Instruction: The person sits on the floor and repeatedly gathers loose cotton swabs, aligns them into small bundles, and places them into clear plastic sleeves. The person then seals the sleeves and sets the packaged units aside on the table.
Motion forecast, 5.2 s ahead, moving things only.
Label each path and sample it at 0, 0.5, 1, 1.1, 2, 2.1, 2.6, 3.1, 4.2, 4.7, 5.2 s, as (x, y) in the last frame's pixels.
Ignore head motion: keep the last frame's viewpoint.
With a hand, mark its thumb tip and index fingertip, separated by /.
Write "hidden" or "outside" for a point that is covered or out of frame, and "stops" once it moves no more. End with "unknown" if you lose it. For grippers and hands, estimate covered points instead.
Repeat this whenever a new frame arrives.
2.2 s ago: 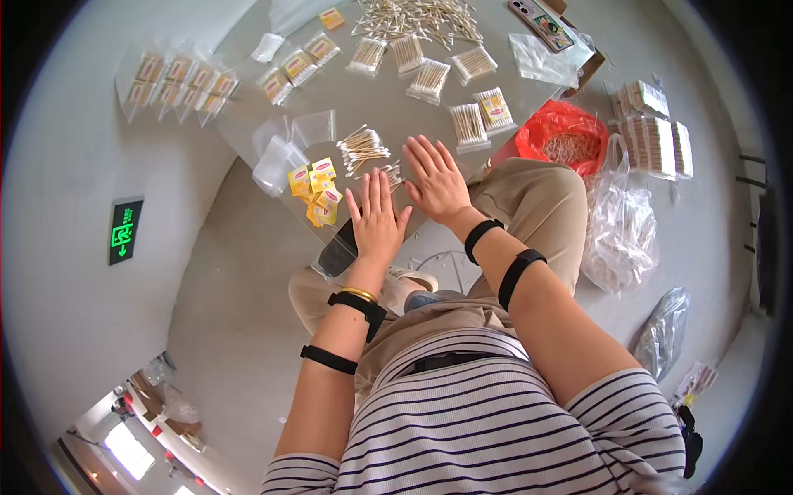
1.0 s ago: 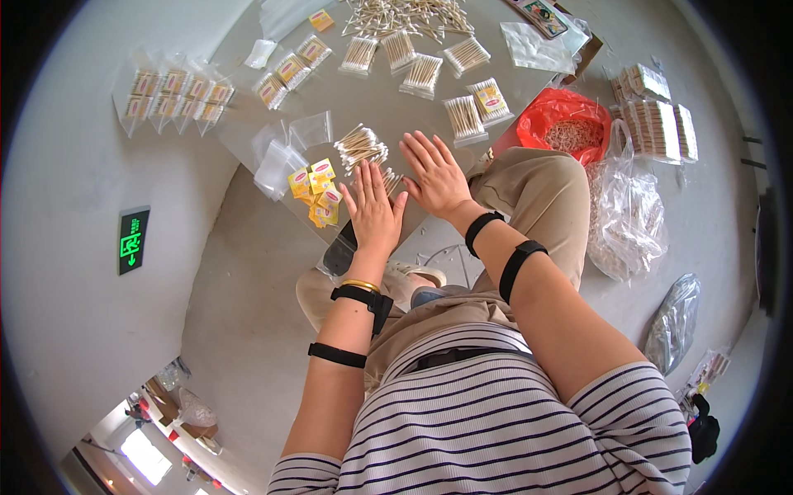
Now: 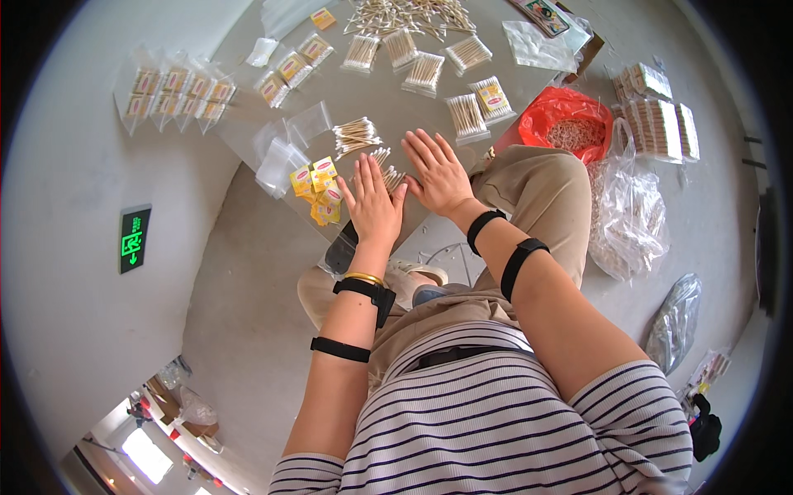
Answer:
left hand: (403, 183)/(367, 156) (411, 206)/(378, 176) (405, 193)/(372, 168) (405, 188)/(371, 165) (395, 176)/(359, 152) (390, 172)/(355, 149) (398, 178)/(369, 157) (393, 189)/(365, 165) (401, 209)/(388, 183) (399, 202)/(384, 178) (398, 196)/(381, 173)

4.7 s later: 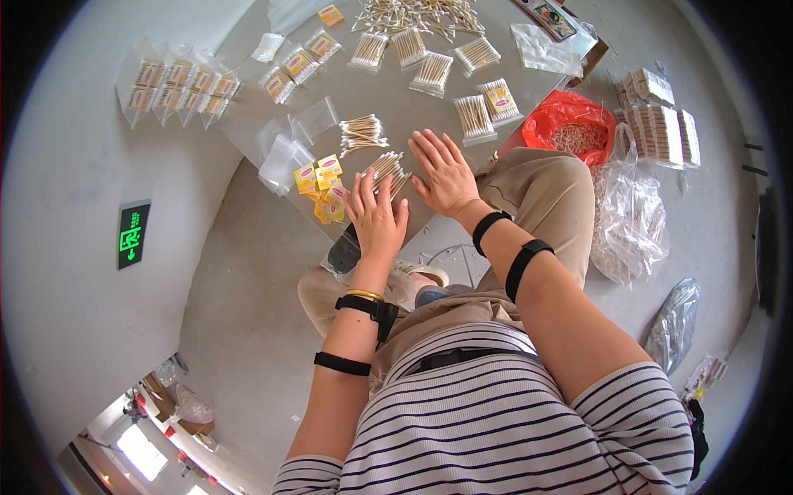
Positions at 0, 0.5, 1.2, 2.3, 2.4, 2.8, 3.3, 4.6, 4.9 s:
left hand: (403, 202)/(389, 178) (402, 196)/(386, 172) (402, 189)/(385, 166) (402, 193)/(386, 170) (402, 193)/(386, 170) (398, 187)/(381, 166) (397, 185)/(382, 166) (393, 206)/(362, 183) (397, 201)/(360, 179)

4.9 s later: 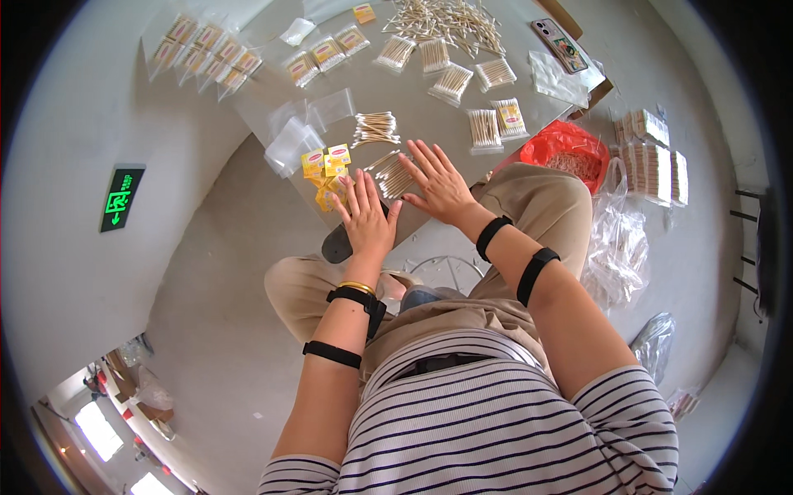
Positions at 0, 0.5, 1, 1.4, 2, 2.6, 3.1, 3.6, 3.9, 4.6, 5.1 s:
bundle of cotton swabs: (393, 176) (390, 181) (390, 179) (399, 183) (401, 190) (400, 193) (399, 193) (399, 193) (398, 193) (398, 192) hidden
left hand: (397, 201)/(364, 174) (404, 200)/(367, 173) (402, 195)/(377, 169) (404, 200)/(381, 172) (403, 209)/(372, 179) unknown
right hand: (403, 197)/(400, 153) (397, 205)/(396, 163) (397, 203)/(396, 161) (410, 205)/(409, 159) (407, 210)/(403, 165) (405, 213)/(404, 168) (399, 216)/(400, 170) unknown

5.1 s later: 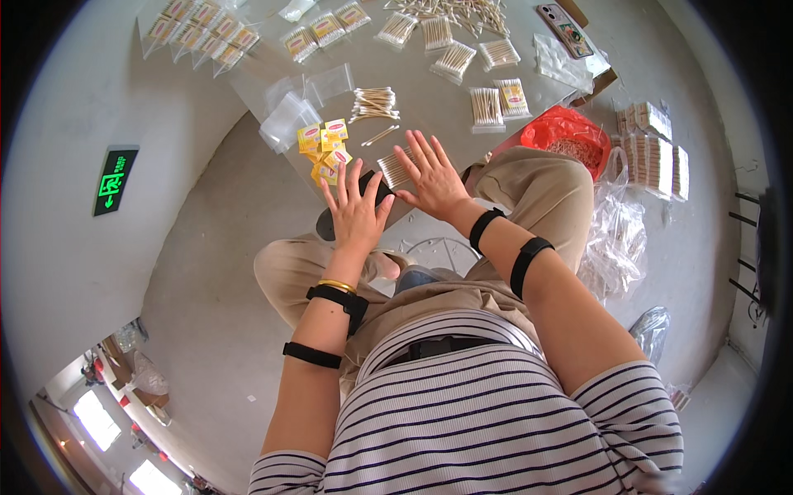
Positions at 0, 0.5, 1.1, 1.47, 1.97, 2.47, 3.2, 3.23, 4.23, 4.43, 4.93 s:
bundle of cotton swabs: hidden hidden hidden hidden (396, 169) (372, 190) (366, 195) (366, 194) (360, 196) (357, 197) (351, 209)
yellow paper label: hidden hidden hidden hidden hidden (326, 172) (361, 198) (362, 197) (357, 195) stops

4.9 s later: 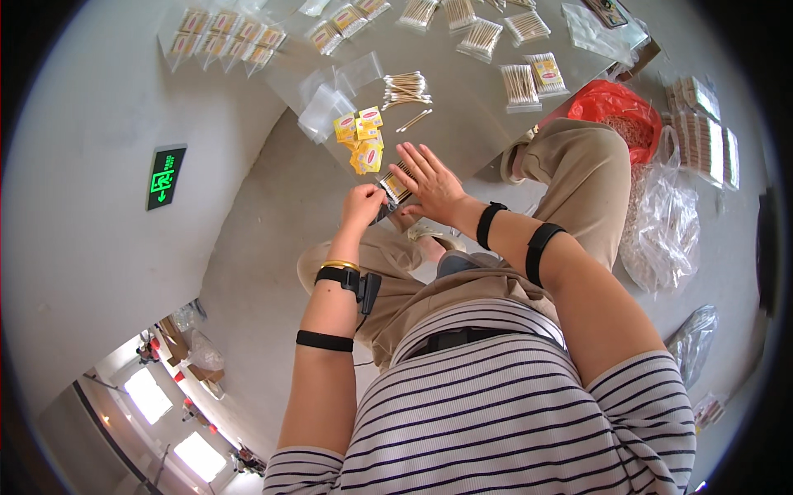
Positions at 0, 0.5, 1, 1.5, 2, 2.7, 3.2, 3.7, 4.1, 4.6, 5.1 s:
bundle of cotton swabs: (394, 193) (388, 205) (396, 194) (397, 195) (397, 194) (375, 204) stops
yellow paper label: (398, 185) (398, 189) (398, 193) (402, 193) (402, 192) (379, 204) stops
left hand: (381, 193)/(383, 201) (378, 192)/(377, 199) (359, 198)/(383, 209) (368, 193)/(391, 200) (365, 198)/(384, 200) (439, 160)/(426, 135) (437, 142)/(410, 106) (439, 142)/(416, 111) (442, 147)/(421, 115) (455, 164)/(425, 129) (450, 148)/(418, 112)

